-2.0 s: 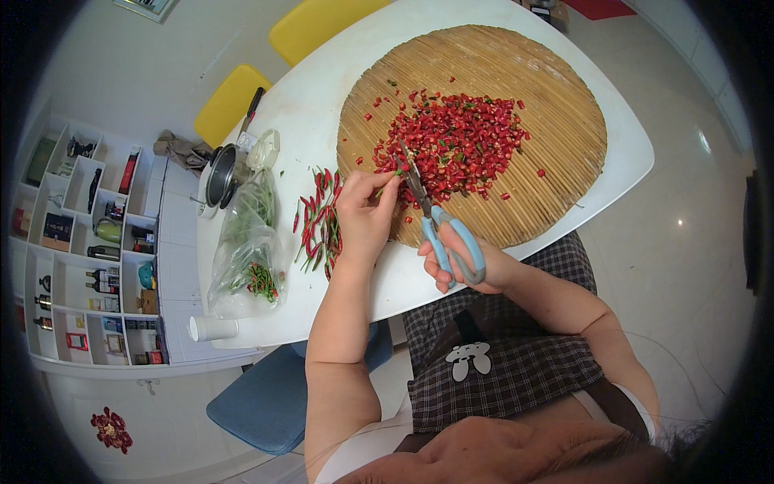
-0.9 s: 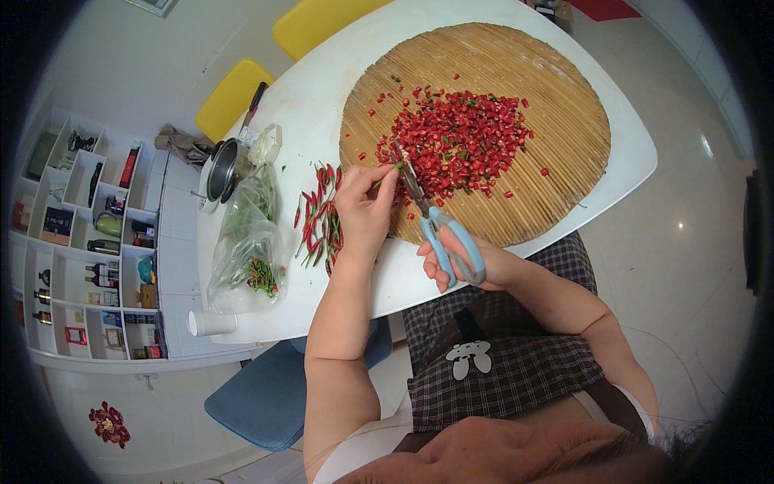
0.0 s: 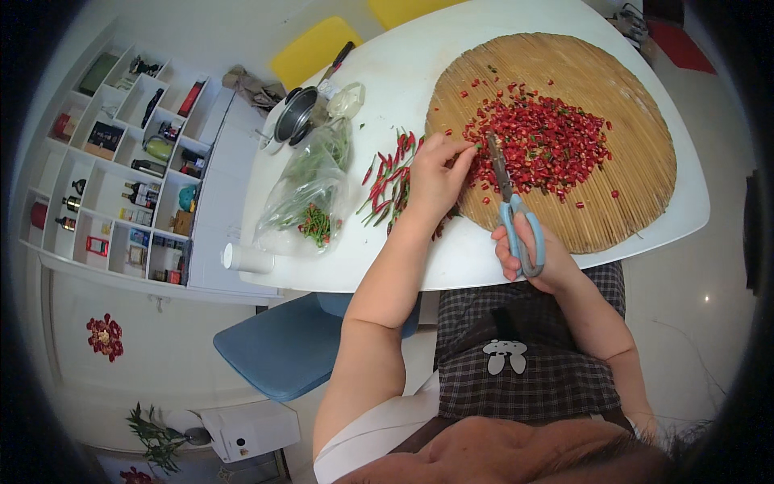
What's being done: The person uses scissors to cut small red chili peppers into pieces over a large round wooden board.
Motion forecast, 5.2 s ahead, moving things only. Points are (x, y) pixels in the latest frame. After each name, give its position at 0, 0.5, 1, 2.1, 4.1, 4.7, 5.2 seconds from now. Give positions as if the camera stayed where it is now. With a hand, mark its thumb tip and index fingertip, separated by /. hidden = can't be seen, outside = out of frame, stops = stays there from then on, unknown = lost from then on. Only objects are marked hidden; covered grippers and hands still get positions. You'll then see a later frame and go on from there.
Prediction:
red chili with green stem: (476, 145) (302, 222) hidden hidden hidden hidden hidden
red chili with green stem: hidden hidden (399, 165) (484, 153) stops
left hand: (468, 153)/(465, 149) (309, 223)/(299, 218) (400, 170)/(396, 165) (475, 154)/(472, 149) stops

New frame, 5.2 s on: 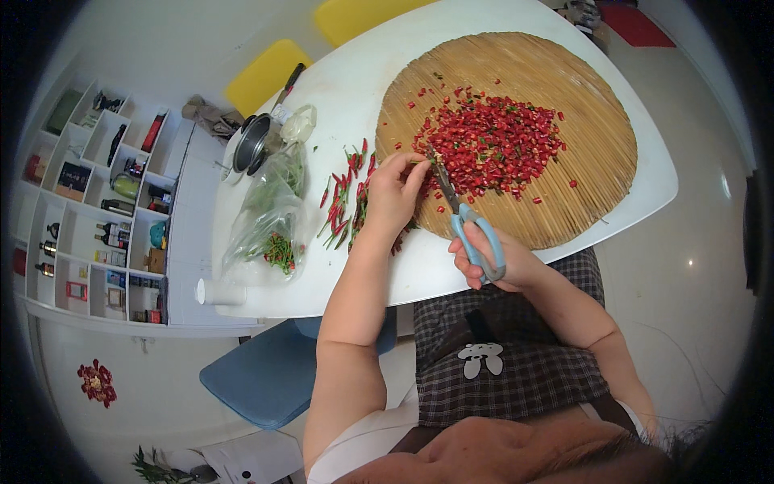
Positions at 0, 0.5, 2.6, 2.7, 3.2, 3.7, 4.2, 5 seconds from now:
red chili with green stem: (429, 159) (280, 239) hidden hidden hidden hidden hidden hidden
left hand: (425, 164)/(421, 160) (288, 237)/(282, 234) (416, 165)/(417, 160) (418, 167)/(419, 161) (418, 167)/(416, 161) (422, 169)/(420, 162) (419, 169)/(418, 162) (429, 166)/(427, 160)

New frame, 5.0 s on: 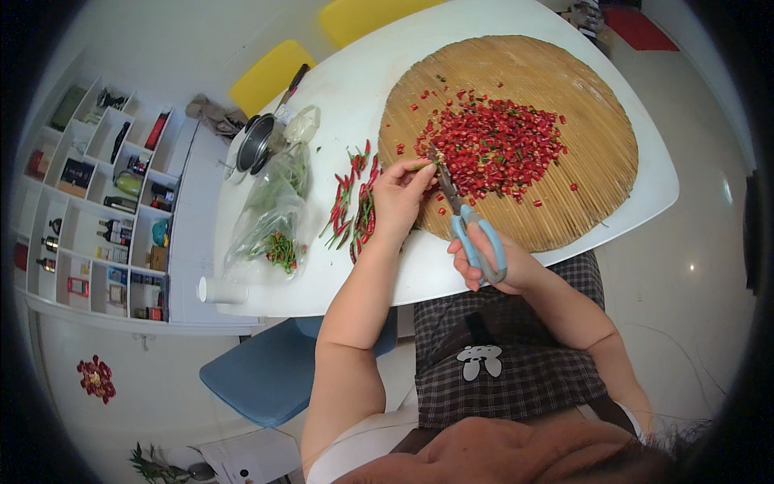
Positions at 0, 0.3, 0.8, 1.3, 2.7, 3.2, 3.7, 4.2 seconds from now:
red chili with green stem: (432, 162) (392, 167) hidden hidden hidden hidden hidden hidden
red chili with green stem: hidden hidden hidden (336, 198) (438, 161) stops
left hand: (430, 168)/(429, 162) (386, 178)/(387, 170) (304, 237)/(297, 234) (334, 214)/(332, 210) (429, 167)/(429, 162) stops

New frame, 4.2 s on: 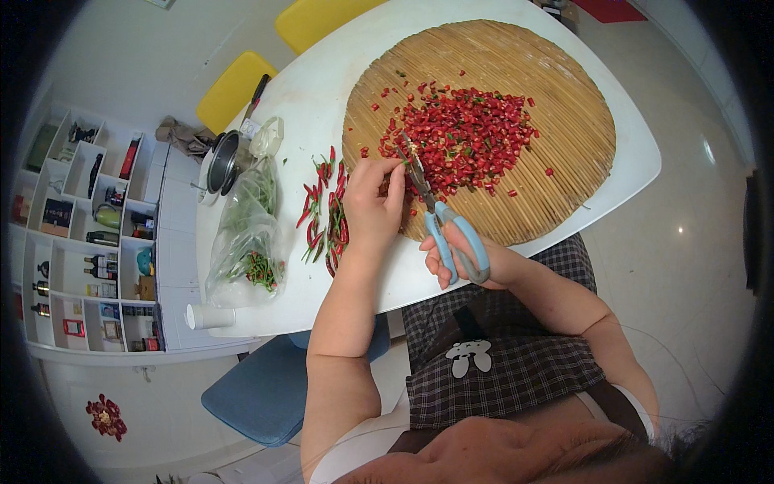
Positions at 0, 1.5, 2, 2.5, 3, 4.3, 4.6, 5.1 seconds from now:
red chili with green stem: hidden (305, 233) (312, 198) (402, 162) (399, 164) stops
left hand: (399, 171)/(396, 165) (310, 250)/(307, 253) (316, 211)/(311, 207) (392, 179)/(390, 173) (388, 179)/(386, 176) (391, 177)/(389, 178) (385, 174)/(386, 177) (386, 172)/(389, 175)

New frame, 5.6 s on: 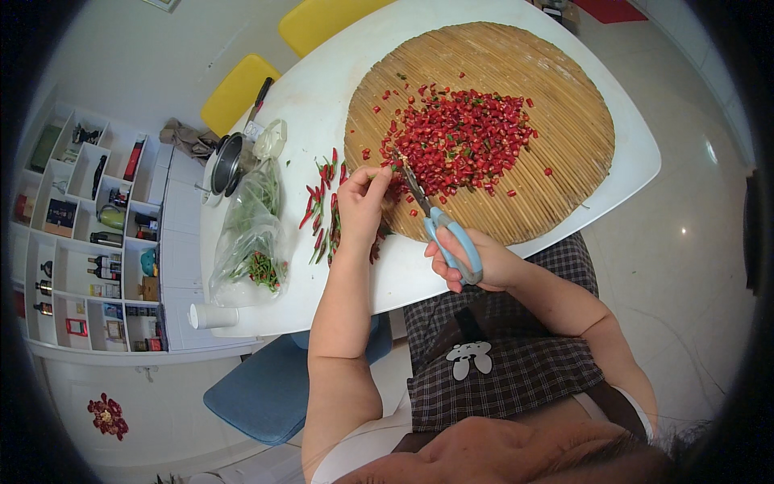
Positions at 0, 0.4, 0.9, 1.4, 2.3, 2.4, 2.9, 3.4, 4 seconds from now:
blue-handled scissors: (432, 215) (431, 215) (430, 216) (430, 220) (441, 198) (454, 182) (509, 120) (508, 137) (446, 189)
red chili with green stem: (394, 168) (394, 165) (395, 167) (392, 169) (263, 257) hidden hidden hidden hidden
left hand: (387, 172)/(390, 174) (385, 169)/(392, 172) (385, 168)/(394, 176) (385, 168)/(394, 176) (268, 258)/(259, 250) (272, 255)/(262, 248) (277, 255)/(270, 249) (267, 264)/(263, 256) (369, 222)/(359, 225)
right hand: (441, 230)/(433, 256) (445, 225)/(430, 250) (445, 230)/(424, 254) (440, 232)/(431, 256) (446, 205)/(461, 238) (460, 189)/(475, 223) (512, 125)/(523, 162) (516, 146)/(530, 175) (468, 199)/(434, 226)

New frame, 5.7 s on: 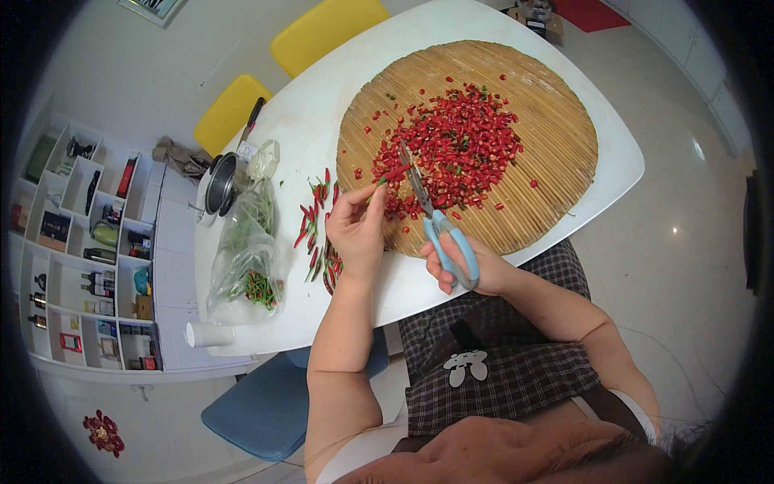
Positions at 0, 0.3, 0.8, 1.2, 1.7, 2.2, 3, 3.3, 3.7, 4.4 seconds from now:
red chili with green stem: (392, 175) (390, 174) (386, 176) (375, 182) (382, 173) (381, 174) (394, 174) stops
left hand: (380, 192)/(375, 189) (377, 191)/(373, 187) (378, 189)/(370, 179) (387, 183)/(375, 173) (374, 185)/(371, 177) (373, 185)/(370, 177) (389, 186)/(384, 178) stops
right hand: (443, 235)/(424, 254) (443, 238)/(423, 255) (437, 249)/(424, 257) (426, 255)/(427, 267) (435, 241)/(423, 259) (434, 246)/(426, 261) (439, 237)/(426, 257) (438, 238)/(427, 259) (434, 245)/(423, 258) (433, 242)/(425, 263)

